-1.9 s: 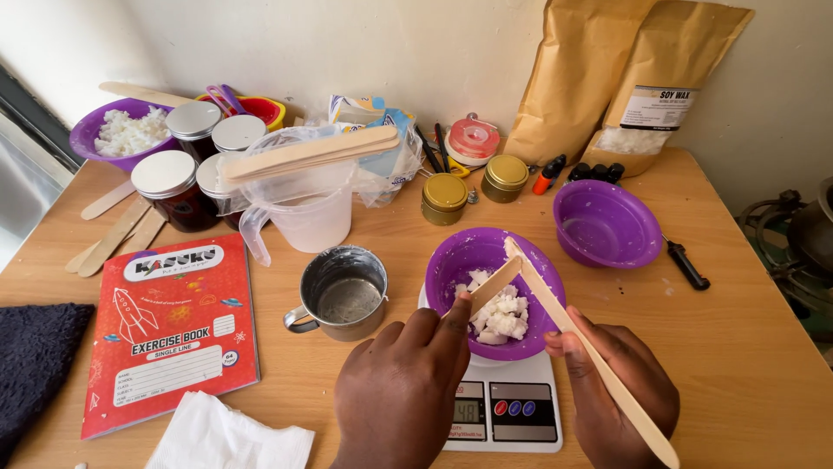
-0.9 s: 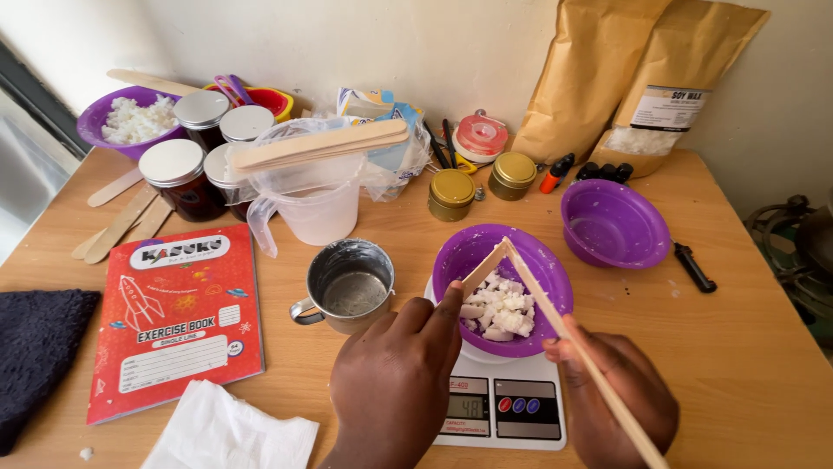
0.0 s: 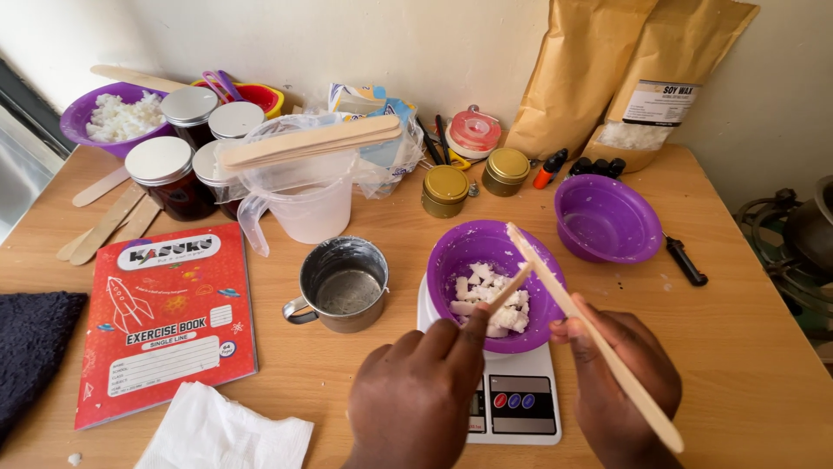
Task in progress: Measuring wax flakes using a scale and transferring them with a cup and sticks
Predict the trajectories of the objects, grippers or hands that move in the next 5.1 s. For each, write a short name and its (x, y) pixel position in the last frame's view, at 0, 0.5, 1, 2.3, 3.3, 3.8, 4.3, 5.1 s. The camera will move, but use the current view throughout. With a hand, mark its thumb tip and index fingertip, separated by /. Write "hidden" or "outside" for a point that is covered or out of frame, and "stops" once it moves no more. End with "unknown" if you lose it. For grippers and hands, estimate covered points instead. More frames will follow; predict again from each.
wax-coated wooden stick: (592, 334) (594, 336) (589, 342) (611, 337) (623, 326) (619, 333) (616, 335) (613, 339)
wooden craft stick: (489, 310) (480, 303) (476, 302) (464, 293) (496, 309) (500, 312) (475, 295) (467, 292)
left hand: (475, 344)/(481, 302) (465, 332)/(470, 296) (464, 333)/(471, 299) (459, 326)/(458, 290) (480, 340)/(482, 299) (482, 342)/(486, 303) (468, 320)/(467, 287) (460, 324)/(461, 288)
right hand: (575, 322)/(576, 298) (577, 324)/(574, 300) (570, 331)/(571, 304) (592, 328)/(598, 301) (609, 324)/(613, 297) (601, 324)/(606, 295) (596, 328)/(601, 298) (592, 328)/(595, 299)

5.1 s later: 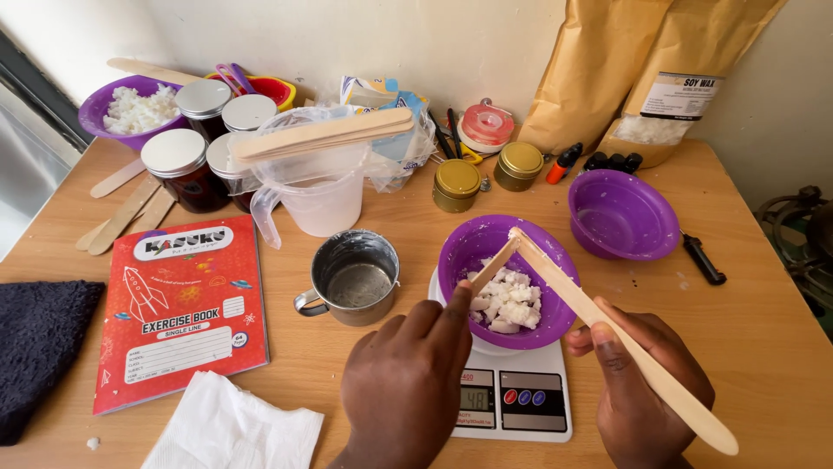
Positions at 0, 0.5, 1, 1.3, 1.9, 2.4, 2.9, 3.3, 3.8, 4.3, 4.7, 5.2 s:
wax-coated wooden stick: (620, 337) (641, 329) (626, 348) (566, 360) (572, 357) (579, 364) (585, 356) (624, 314) (639, 308) (632, 304) (637, 326) (598, 346)
wooden craft stick: (471, 289) (482, 294) (453, 283) (458, 286) (461, 288) (451, 281) (481, 304) (457, 289) (470, 292) (480, 302) (470, 296) (476, 306)
left hand: (464, 321)/(466, 284) (471, 322)/(472, 291) (449, 307)/(448, 275) (452, 309)/(452, 281) (454, 311)/(453, 284) (435, 309)/(447, 292) (461, 325)/(490, 317) (454, 323)/(444, 280) (463, 329)/(454, 280) (463, 336)/(468, 292) (455, 332)/(459, 288) (461, 350)/(469, 301)
right hand: (598, 327)/(602, 298) (624, 321)/(632, 294) (607, 345)/(606, 317) (553, 358)/(560, 331) (559, 347)/(567, 319) (576, 379)/(590, 355) (571, 352)/(577, 321) (625, 311)/(626, 275) (670, 284)/(631, 300) (670, 287)/(629, 304) (646, 320)/(602, 318) (593, 338)/(573, 315)

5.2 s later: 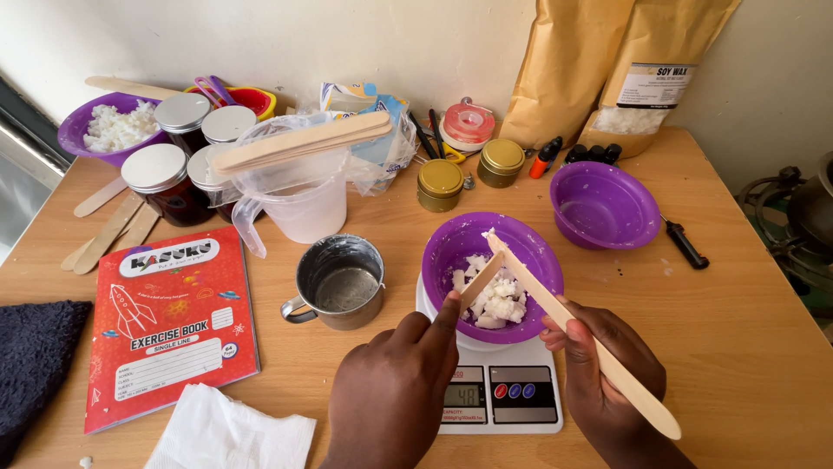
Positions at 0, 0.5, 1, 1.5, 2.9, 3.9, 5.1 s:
wax-coated wooden stick: (581, 334) (580, 333) (589, 321) (593, 324) (632, 330) (599, 323) (593, 314)
wooden craft stick: (462, 301) (462, 301) (484, 313) (472, 305) (442, 290) (461, 291) (285, 265)
left hand: (450, 346)/(455, 297) (448, 346)/(451, 294) (466, 357)/(472, 306) (455, 349)/(463, 297) (433, 328)/(438, 282) (444, 318)/(466, 296) (372, 319)/(374, 276)
right hand: (575, 326)/(556, 304) (574, 331)/(555, 307) (587, 313)/(563, 301) (597, 317)/(564, 311) (645, 326)/(602, 315) (595, 315)/(576, 305) (584, 308)/(587, 279)

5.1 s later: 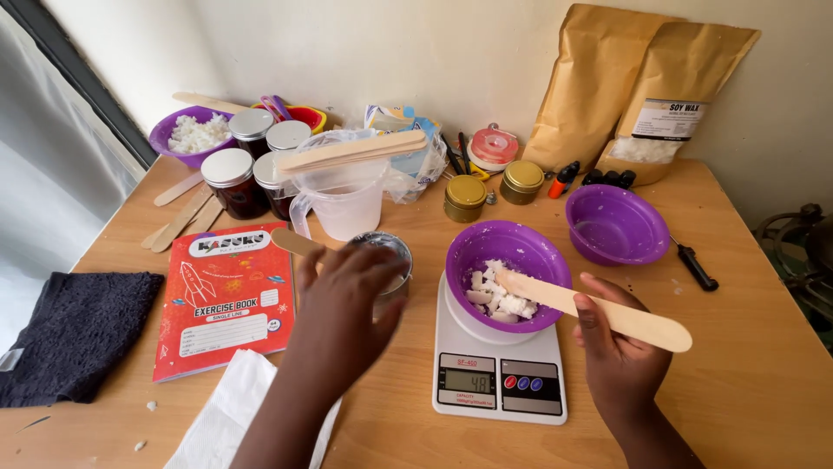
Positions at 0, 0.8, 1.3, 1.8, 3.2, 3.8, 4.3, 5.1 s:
wax-coated wooden stick: (591, 310) (588, 285) (599, 272) (597, 272) (650, 312) (667, 356) (703, 449) (632, 329)
purple bowl full of wax flakes: (194, 134) (194, 134) (194, 134) (194, 134) (174, 116) (241, 159) (480, 427) (487, 347)
wooden craft stick: (215, 104) (215, 104) (215, 104) (215, 104) (185, 83) (302, 108) (567, 381) (583, 361)
left hand: (399, 300)/(403, 266) (274, 441)/(254, 403) (391, 391)/(393, 381) (344, 426)/(319, 396) (135, 129)/(144, 140) (169, 182)/(172, 182) (394, 419)/(426, 404) (406, 343)/(434, 336)
right hand: (583, 303)/(587, 280) (643, 298)/(623, 285) (660, 287)/(634, 270) (673, 279)/(634, 274) (652, 258)/(660, 273) unknown

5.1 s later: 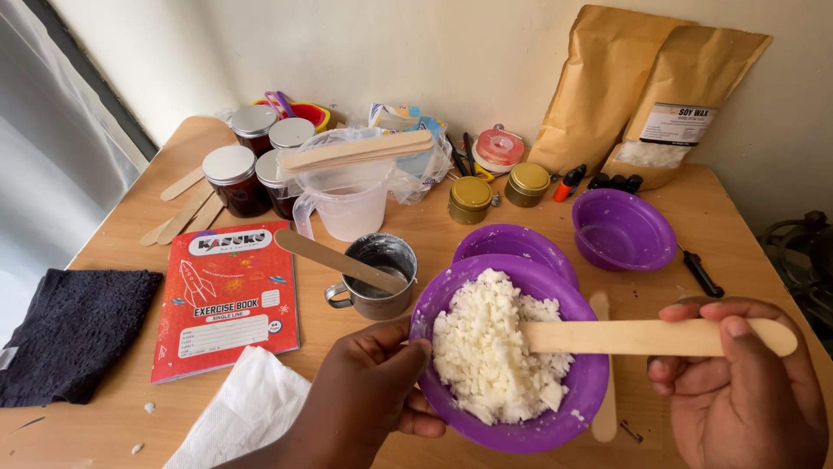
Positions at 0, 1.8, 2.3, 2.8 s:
wax-coated wooden stick: (657, 337) (632, 297) (661, 291) (671, 294)
purple bowl full of wax flakes: (509, 352) (326, 402) (329, 398) (333, 397)
left hand: (426, 346)/(453, 339) (243, 445)/(260, 418) (251, 440)/(269, 409) (256, 437)/(272, 408)
right hand: (729, 328)/(709, 321) (688, 306)/(686, 295) (739, 311)/(740, 301) (757, 317)/(749, 303)

